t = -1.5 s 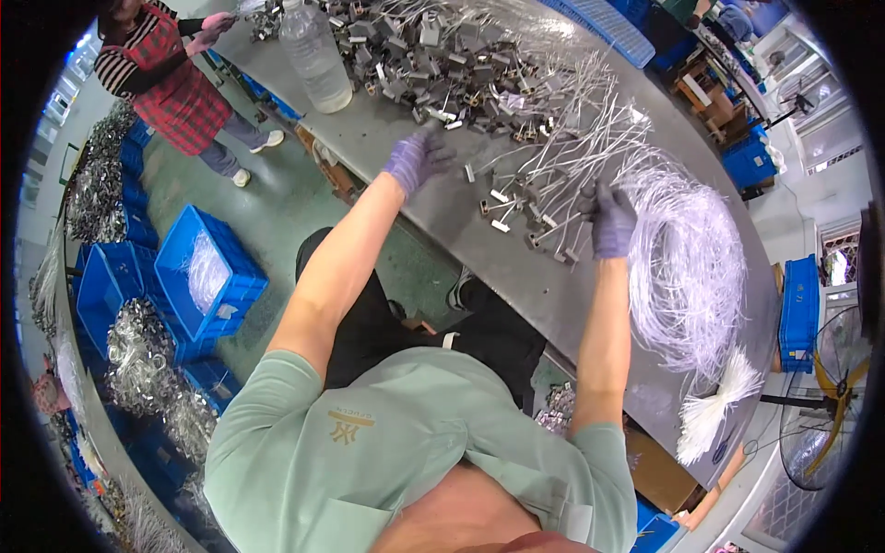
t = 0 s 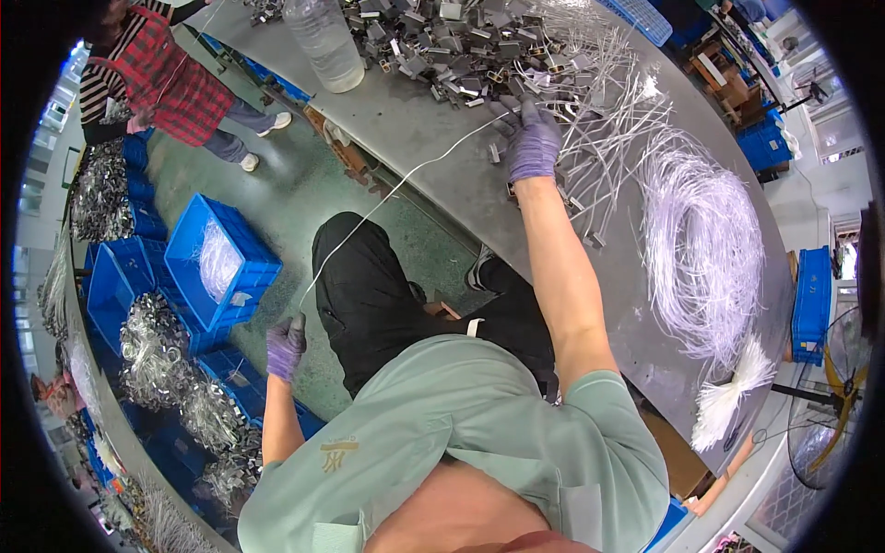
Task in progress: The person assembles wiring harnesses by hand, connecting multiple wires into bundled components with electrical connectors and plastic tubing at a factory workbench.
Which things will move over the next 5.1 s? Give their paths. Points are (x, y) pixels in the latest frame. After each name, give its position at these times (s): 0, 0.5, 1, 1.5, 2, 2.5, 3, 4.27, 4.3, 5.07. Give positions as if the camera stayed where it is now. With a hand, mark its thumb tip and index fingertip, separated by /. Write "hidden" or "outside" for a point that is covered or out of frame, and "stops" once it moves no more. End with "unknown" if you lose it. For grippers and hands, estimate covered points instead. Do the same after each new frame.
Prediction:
white wire with metal connector: (426, 163) (452, 138) (496, 139) (513, 146) (524, 164) (498, 172) (506, 198) (512, 185) (511, 185) (527, 184)
left hand: (301, 318)/(298, 340) (325, 313)/(322, 289) (375, 302)/(380, 267) (382, 300)/(392, 265) (381, 283)/(387, 258) (417, 274)/(423, 251) (452, 269)/(452, 244) (445, 263)/(456, 235) (446, 265)/(457, 237) (427, 222)/(440, 222)
right hand: (526, 100)/(522, 97) (534, 95)/(518, 90) (557, 95)/(538, 96) (580, 92)/(566, 94) (581, 120)/(557, 117) (511, 168)/(508, 168) (514, 195)/(516, 186) (511, 184)/(501, 184) (506, 187)/(496, 186) (523, 180)/(513, 187)

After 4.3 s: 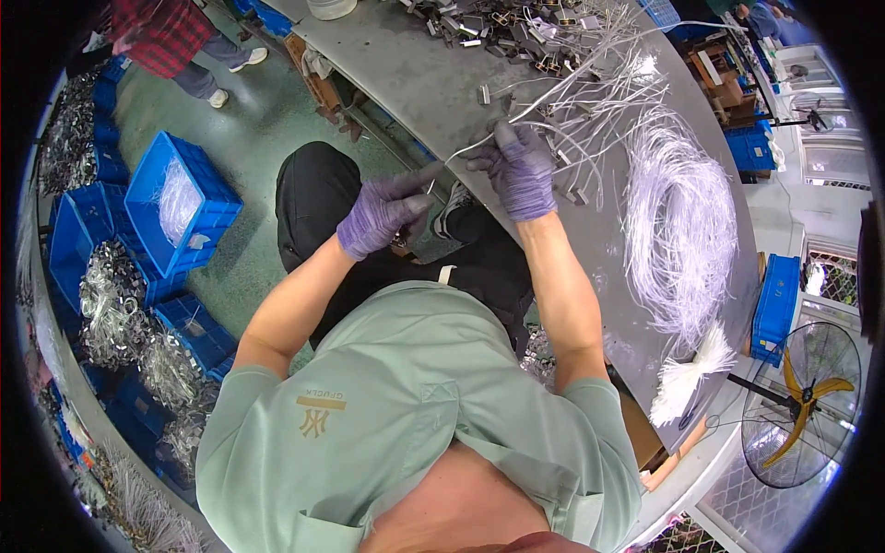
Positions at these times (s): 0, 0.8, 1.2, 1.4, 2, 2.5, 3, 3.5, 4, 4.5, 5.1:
white wire with metal connector: (506, 124) (524, 125) (550, 125) (576, 106) hidden hidden hidden hidden hidden hidden hidden
white wire with metal connector: hidden hidden hidden hidden hidden (470, 23) (412, 108) (438, 90) (469, 96) (525, 69) (532, 179)
left hand: (427, 200)/(440, 172) (411, 151)/(424, 154) (443, 109)/(457, 109) (481, 92)/(486, 93) (508, 43)/(497, 6) (454, 62)/(450, 46) (276, 217)/(277, 229) (246, 225)/(250, 239) (280, 211)/(279, 233) (395, 204)/(398, 198) (420, 216)/(421, 212)
right hand: (500, 125)/(487, 125) (522, 120)/(507, 127) (468, 150)/(465, 168) (505, 128)/(498, 149) (602, 153)/(600, 149) (535, 133)/(528, 127) (459, 67)/(453, 61) (554, 66)/(549, 58) (565, 66)/(547, 53) (635, 64)/(618, 59) (566, 148)/(572, 151)

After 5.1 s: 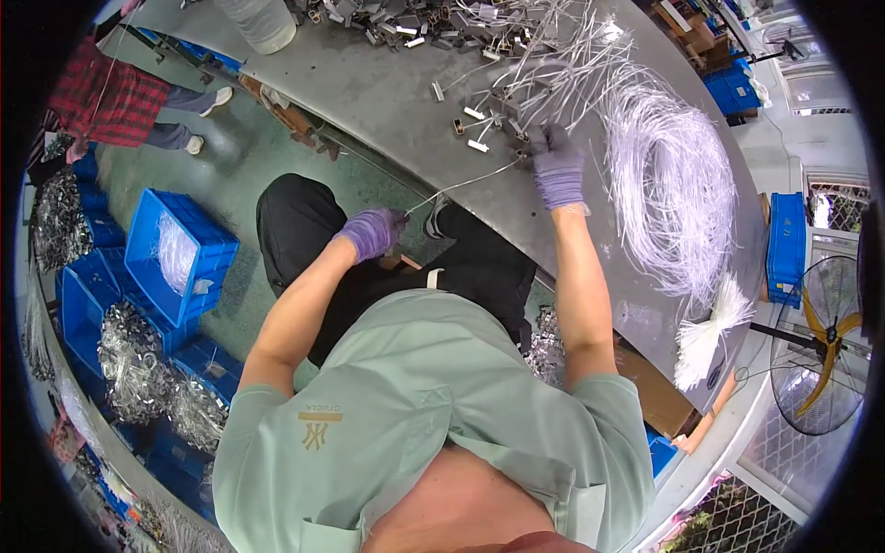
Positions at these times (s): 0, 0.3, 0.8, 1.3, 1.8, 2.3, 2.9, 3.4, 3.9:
white wire with metal connector: (505, 167) (502, 162) (489, 161) (487, 159) (486, 148) (493, 137) (492, 130) (495, 118) (513, 123)
left hand: (401, 226)/(402, 221) (391, 231)/(391, 227) (381, 234)/(381, 230) (379, 232)/(381, 228) (393, 216)/(396, 204) (405, 210)/(407, 202) (415, 193)/(419, 201) (385, 135)/(408, 158) (381, 105)/(412, 128)
right hand: (532, 129)/(540, 129) (541, 143)/(544, 144) (508, 153)/(519, 155) (499, 144)/(503, 146) (484, 137)/(479, 143) (462, 147)/(457, 154) (440, 156)/(436, 168) (435, 151)/(432, 153) (422, 155)/(422, 167)

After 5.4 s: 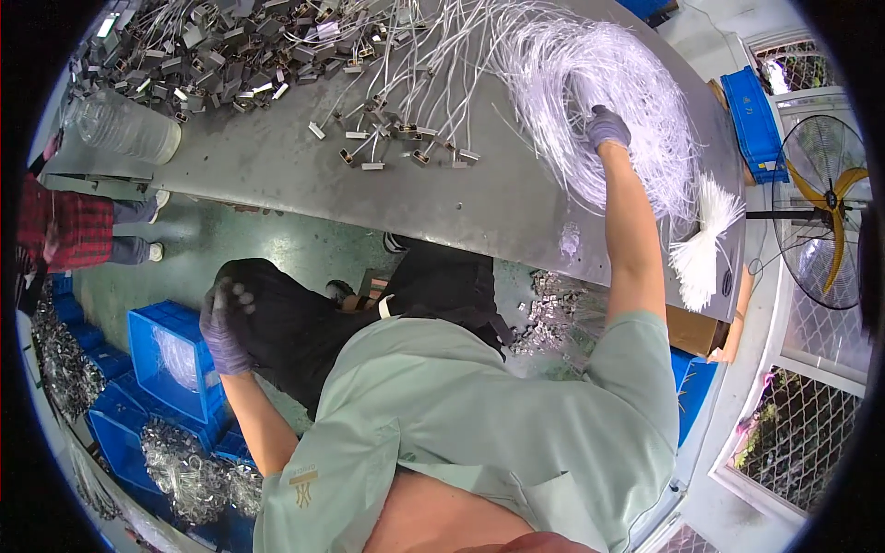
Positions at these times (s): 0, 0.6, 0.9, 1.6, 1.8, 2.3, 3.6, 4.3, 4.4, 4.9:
white wire with metal connector: hidden hidden hidden (320, 64) (316, 117) (292, 193) (333, 137) (396, 100) stops
clear plastic tube: (597, 111) (598, 127) (506, 156) (461, 178) (402, 161) (371, 85) (393, 66) hidden hidden hidden
left hand: (218, 292)/(228, 278) (233, 258)/(241, 248) (267, 149)/(267, 145) (269, 111)/(267, 104) (261, 231)/(258, 232) (256, 382)/(254, 389) (276, 276)/(275, 289) (286, 221)/(278, 202) (256, 257)/(255, 242) (228, 297)/(227, 286)
right hand: (598, 119)/(598, 111) (596, 120)/(616, 105) (502, 158)/(502, 148) (459, 175)/(454, 177) (394, 161)/(393, 152) (351, 88)/(348, 82) (317, 185)/(328, 179) (465, 89)/(470, 77) (554, 102)/(555, 101) (587, 129)/(597, 142)

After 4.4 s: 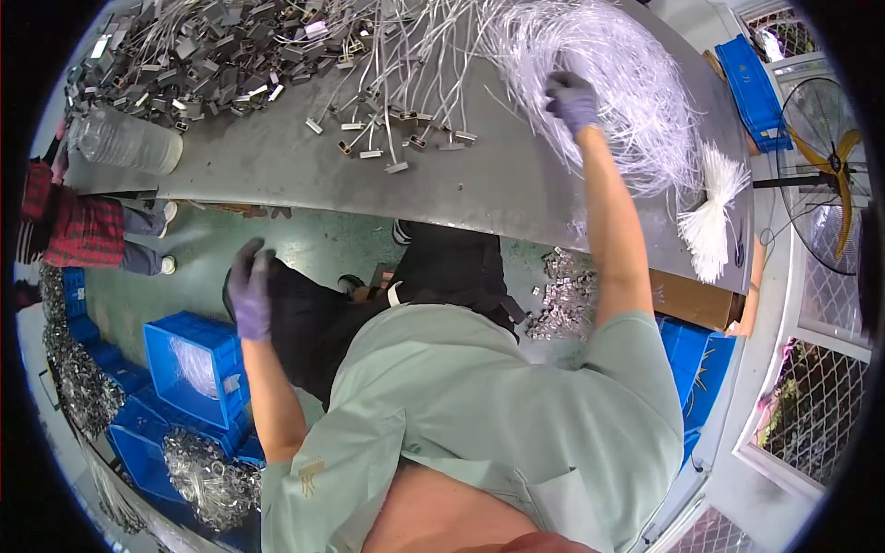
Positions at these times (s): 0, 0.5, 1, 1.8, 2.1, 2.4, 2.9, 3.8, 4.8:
white wire with metal connector: hidden hidden hidden hidden (319, 47) (285, 110) (306, 142) (419, 147) (332, 155)
clear plastic tube: hidden (589, 114) (573, 115) (557, 146) (686, 65) (701, 35) (775, 45) (566, 52) (350, 84)
left hand: (264, 252)/(262, 239) (239, 295)/(238, 284) (234, 267)/(233, 257) (353, 67)/(343, 66) (280, 120)/(285, 124) (222, 214)/(231, 231) (227, 320)/(244, 337) (261, 321)/(271, 335) (289, 255)/(298, 256)
right hand: (546, 79)/(547, 79) (583, 105)/(595, 119) (567, 101)/(563, 103) (564, 153)/(555, 150) (707, 74)/(691, 64) (752, 62)/(734, 50) unknown

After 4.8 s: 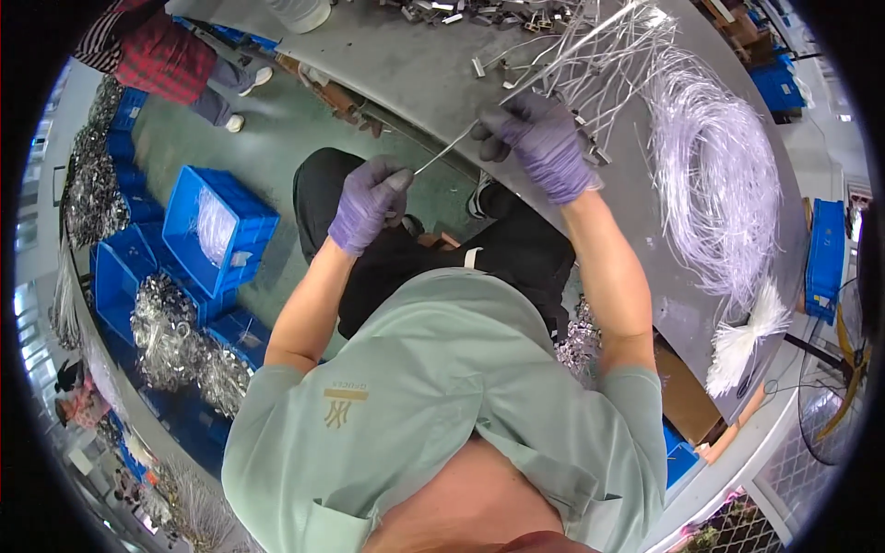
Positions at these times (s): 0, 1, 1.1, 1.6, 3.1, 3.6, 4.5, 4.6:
white wire with metal connector: (501, 105) (518, 103) (518, 103) (520, 97) hidden hidden hidden hidden
clear plastic tube: (560, 58) (584, 59) (584, 59) (573, 68) hidden hidden hidden hidden
bundle of sleeved wires with connectors: (592, 76) (592, 76) (592, 76) (592, 76) (576, 83) (561, 85) (533, 99) (530, 103)
left hand: (402, 170)/(406, 175) (429, 164)/(436, 160) (429, 164)/(435, 160) (413, 146)/(423, 140) (541, 55)/(524, 37) (565, 86)/(541, 94) (534, 95)/(540, 114) (530, 96)/(539, 116)
right hand: (485, 110)/(487, 125) (517, 95)/(517, 97) (517, 93)/(518, 96) (528, 83)/(513, 89) (597, 108)/(600, 111) (543, 101)/(539, 106) (518, 111)/(521, 116) (519, 111)/(529, 113)

